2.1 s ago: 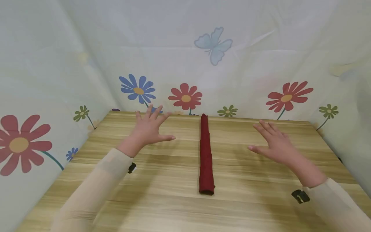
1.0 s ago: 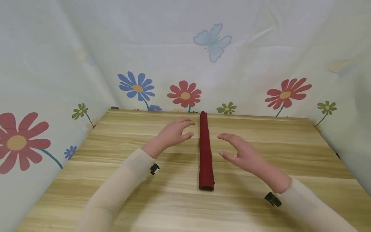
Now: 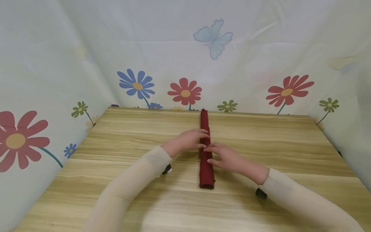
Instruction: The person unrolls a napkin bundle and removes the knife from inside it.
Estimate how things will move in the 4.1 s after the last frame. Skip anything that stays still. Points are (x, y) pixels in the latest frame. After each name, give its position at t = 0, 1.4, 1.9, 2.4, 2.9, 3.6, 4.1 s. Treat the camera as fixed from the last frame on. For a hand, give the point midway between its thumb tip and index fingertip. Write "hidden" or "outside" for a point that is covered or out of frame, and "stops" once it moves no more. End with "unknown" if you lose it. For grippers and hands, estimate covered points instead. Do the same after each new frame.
right hand: (202, 155) (206, 154) (204, 157) (207, 157) (207, 159) (203, 162) (211, 162)

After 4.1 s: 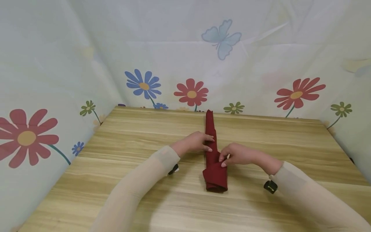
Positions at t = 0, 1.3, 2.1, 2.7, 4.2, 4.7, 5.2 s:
dark red cloth napkin: (213, 157) (218, 163) (218, 163) (216, 161) (224, 165) stops
left hand: (209, 145) (209, 144) (206, 147) (215, 182) (210, 178) (204, 177) (214, 176)
right hand: (217, 164) (246, 184) (231, 177) (222, 175) (235, 179) (241, 179) (237, 175)

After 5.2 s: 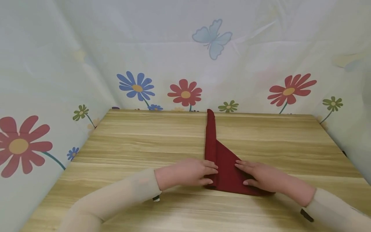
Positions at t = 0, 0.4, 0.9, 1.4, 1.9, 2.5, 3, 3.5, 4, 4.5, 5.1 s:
left hand: (210, 176) (214, 180) (211, 179) (207, 176) (203, 174) (200, 174) (211, 172) (212, 177) (207, 175) (200, 173) (193, 172)
right hand: (233, 174) (230, 174) (232, 175) (235, 175) (239, 176) (244, 175) stops

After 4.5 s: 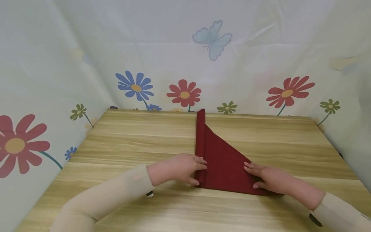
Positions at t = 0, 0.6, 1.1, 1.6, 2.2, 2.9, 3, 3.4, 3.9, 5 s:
left hand: (198, 174) (191, 172) (186, 173) (186, 171) (198, 172) (193, 173) (191, 172) (186, 171) (184, 170) (199, 171)
right hand: (243, 177) (242, 177) (242, 177) (243, 177) (243, 177) (248, 178) (249, 178) (252, 177) (256, 177) (260, 175)

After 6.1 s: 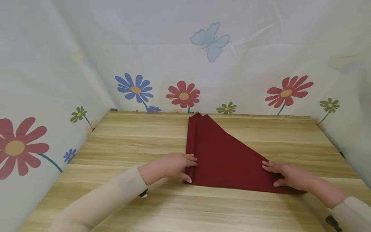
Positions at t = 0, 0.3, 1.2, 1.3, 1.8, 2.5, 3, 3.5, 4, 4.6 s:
dark red cloth napkin: (224, 158) (223, 158) (220, 157) (220, 157) (220, 157) (220, 157) (218, 157) stops
left hand: (190, 170) (186, 170) (175, 171) (175, 171) (184, 163) (186, 166) (178, 163) (170, 162) (172, 159) (178, 161)

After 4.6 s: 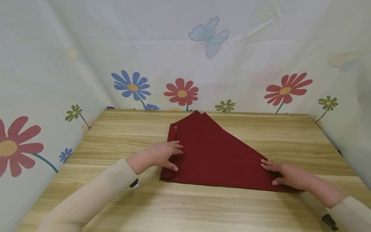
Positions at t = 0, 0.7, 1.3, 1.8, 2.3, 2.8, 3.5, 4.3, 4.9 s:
dark red cloth napkin: (214, 155) (213, 155) (212, 155) (211, 155) (210, 155) (210, 155) (208, 155) stops
silver table knife: (176, 128) hidden hidden (167, 129) (165, 132) (164, 132) (162, 131) (158, 134) (156, 135)
left hand: (176, 160) (167, 163) (162, 161) (159, 161) (154, 162) (160, 165) (154, 164) (145, 164) (148, 165)

